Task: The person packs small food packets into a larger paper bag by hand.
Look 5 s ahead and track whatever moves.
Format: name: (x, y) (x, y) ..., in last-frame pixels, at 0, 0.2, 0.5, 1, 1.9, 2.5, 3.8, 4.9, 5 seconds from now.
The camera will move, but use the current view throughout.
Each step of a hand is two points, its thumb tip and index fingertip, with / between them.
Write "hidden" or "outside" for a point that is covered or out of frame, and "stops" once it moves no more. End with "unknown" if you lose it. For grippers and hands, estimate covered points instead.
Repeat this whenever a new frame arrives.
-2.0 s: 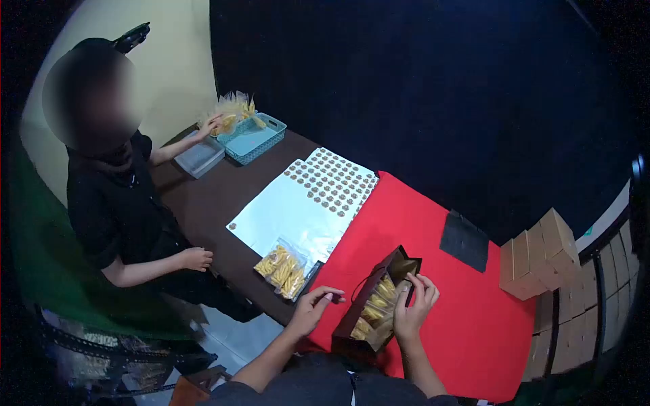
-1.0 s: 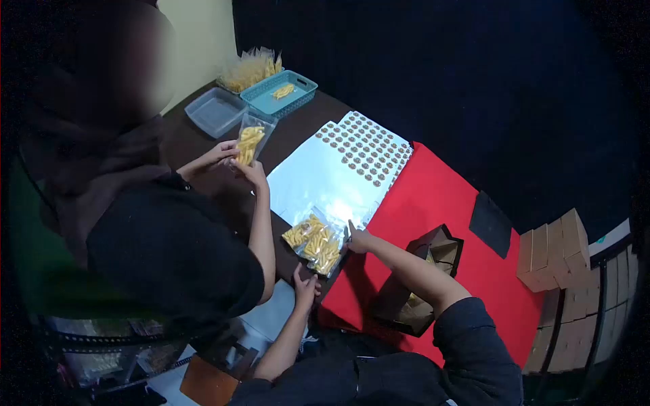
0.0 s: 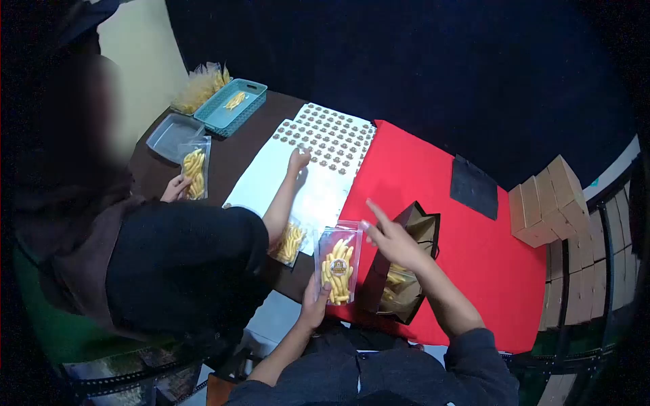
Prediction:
clear zip packet of yellow snack sticks: (338, 266) (355, 267) (381, 278) (376, 287) (360, 327) (390, 311) (391, 299) stops
left hand: (329, 282)/(328, 264) (345, 287)/(340, 263) (363, 297)/(365, 271) (366, 289)/(367, 274) (351, 316)/(352, 311) (374, 285)/(382, 273) (369, 287)/(373, 264) (384, 289)/(394, 275) (371, 294)/(395, 279)
right hand: (363, 229)/(369, 204) (359, 273)/(353, 261) (383, 287)/(376, 278) (383, 295)/(373, 288) (374, 321)/(364, 315) (413, 293)/(396, 285) (421, 275)/(405, 270) (404, 284)/(414, 275) (407, 287)/(418, 281)

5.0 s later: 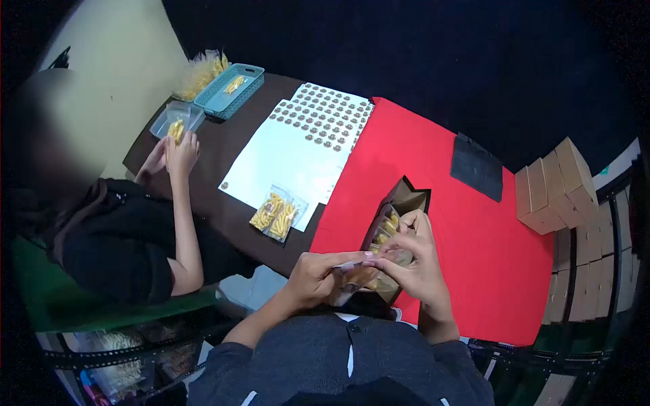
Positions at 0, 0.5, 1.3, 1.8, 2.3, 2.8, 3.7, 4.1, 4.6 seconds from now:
clear zip packet of yellow snack sticks: (354, 277) (356, 286) (376, 265) (377, 284) (449, 303) (476, 316) (433, 344) (379, 328) (385, 273)
left hand: (339, 267)/(363, 252) (347, 270)/(364, 263) (369, 270)/(366, 251) (373, 295)/(365, 272) (454, 320)/(441, 291) (473, 317)/(466, 308) (421, 326)/(426, 315) (370, 326)/(374, 293) (382, 275)/(384, 250)
right hand: (373, 261)/(386, 255) (382, 285)/(385, 277) (380, 271)/(373, 257) (399, 268)/(388, 256) (466, 287)/(455, 287) (486, 315)/(479, 301) (479, 311)/(429, 274) (429, 290)/(414, 283) (409, 253)/(406, 256)

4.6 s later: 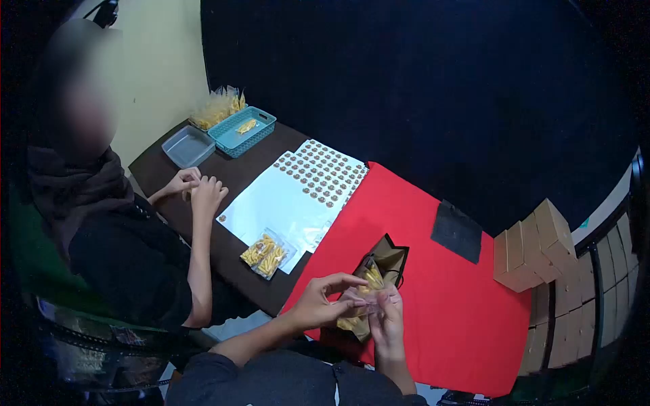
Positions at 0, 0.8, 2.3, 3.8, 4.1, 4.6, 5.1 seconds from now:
clear zip packet of yellow snack sticks: (362, 307) (364, 293) (367, 306) (378, 307) (392, 294) (376, 316) (382, 303)
left hand: (359, 306)/(363, 287) (365, 330)/(371, 276) (364, 306)/(374, 294) (383, 287)/(382, 270) (388, 319)/(381, 276) (376, 304)/(378, 290) (390, 306)/(390, 279)
right hand: (384, 292)/(381, 295) (384, 300)/(386, 292) (365, 297)/(405, 254) (399, 289)/(399, 287) (411, 294)/(410, 280) (390, 303)/(392, 297) (398, 308)/(393, 296)

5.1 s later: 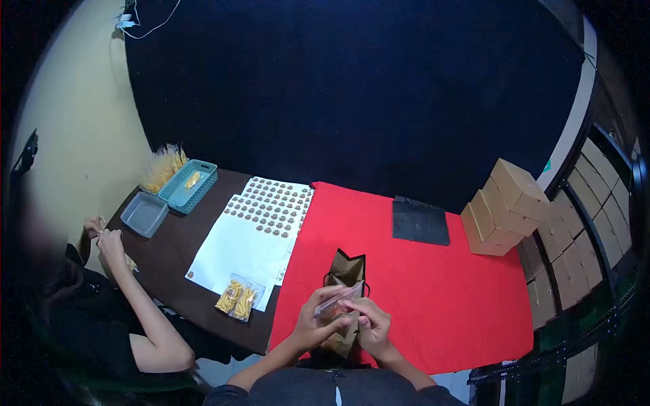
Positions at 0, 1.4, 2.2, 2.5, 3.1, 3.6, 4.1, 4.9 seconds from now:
clear zip packet of yellow snack sticks: (338, 317) (331, 318) (334, 323) (344, 304) (338, 328) (332, 307) (342, 313) (323, 303)
left hand: (347, 318)/(341, 292) (324, 299)/(322, 286) (327, 300)/(329, 293) (320, 299)/(322, 283) (331, 308)/(336, 304) (339, 321)/(334, 291) (339, 318)/(342, 291) (319, 309)/(313, 293)
right hand: (354, 318)/(348, 307) (340, 299)/(340, 290) (353, 297)/(347, 297) (371, 292)/(360, 291) (353, 305)/(351, 302) (340, 312)/(346, 288) (373, 286)/(363, 282) (332, 302)/(327, 291)

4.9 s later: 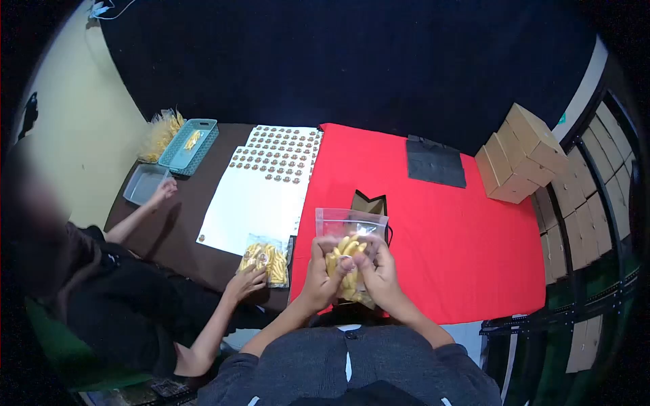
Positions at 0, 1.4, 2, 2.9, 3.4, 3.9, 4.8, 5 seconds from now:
clear zip packet of yellow snack sticks: (350, 254) (365, 250) (347, 273) (347, 224) (342, 216) (381, 202) (362, 223) (365, 229)
left hand: (348, 261)/(338, 243) (328, 260)/(331, 226) (331, 266)/(347, 241) (356, 247)/(340, 220) (359, 241)/(343, 221) (363, 235)/(346, 203) (370, 277)/(366, 260) (368, 279)/(365, 262)
right hand: (361, 251)/(353, 240) (397, 226)/(380, 216) (362, 251)/(361, 247) (360, 267)/(378, 219) (358, 262)/(379, 207) (406, 212)/(412, 201) (366, 234)/(375, 224) (370, 233)/(377, 220)

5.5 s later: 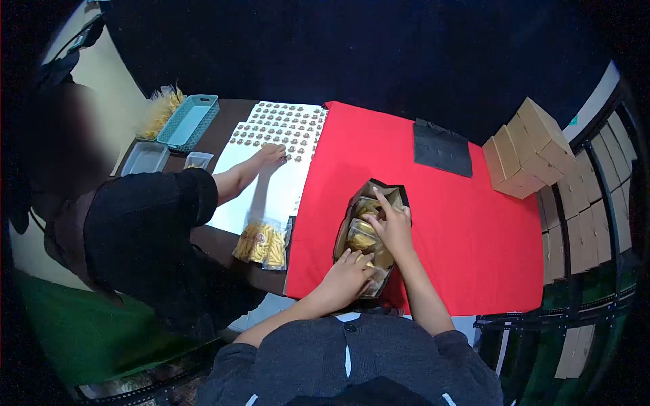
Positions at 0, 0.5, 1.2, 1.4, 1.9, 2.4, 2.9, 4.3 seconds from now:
clear zip packet of yellow snack sticks: hidden hidden (357, 262) (364, 251) (362, 260) hidden hidden hidden
left hand: (370, 280)/(374, 266) (366, 289)/(371, 278) (359, 283)/(350, 280) (358, 282)/(355, 272) (346, 280)/(353, 265) (359, 279)/(355, 266) (356, 275)/(358, 256) (360, 276)/(352, 265)
right hand: (367, 219)/(377, 191) (373, 232)/(372, 207) (370, 262)/(364, 249) (374, 245)/(376, 242) (371, 266)/(368, 253) (361, 277)/(369, 270) (360, 283)/(362, 276) (356, 243)/(358, 217)

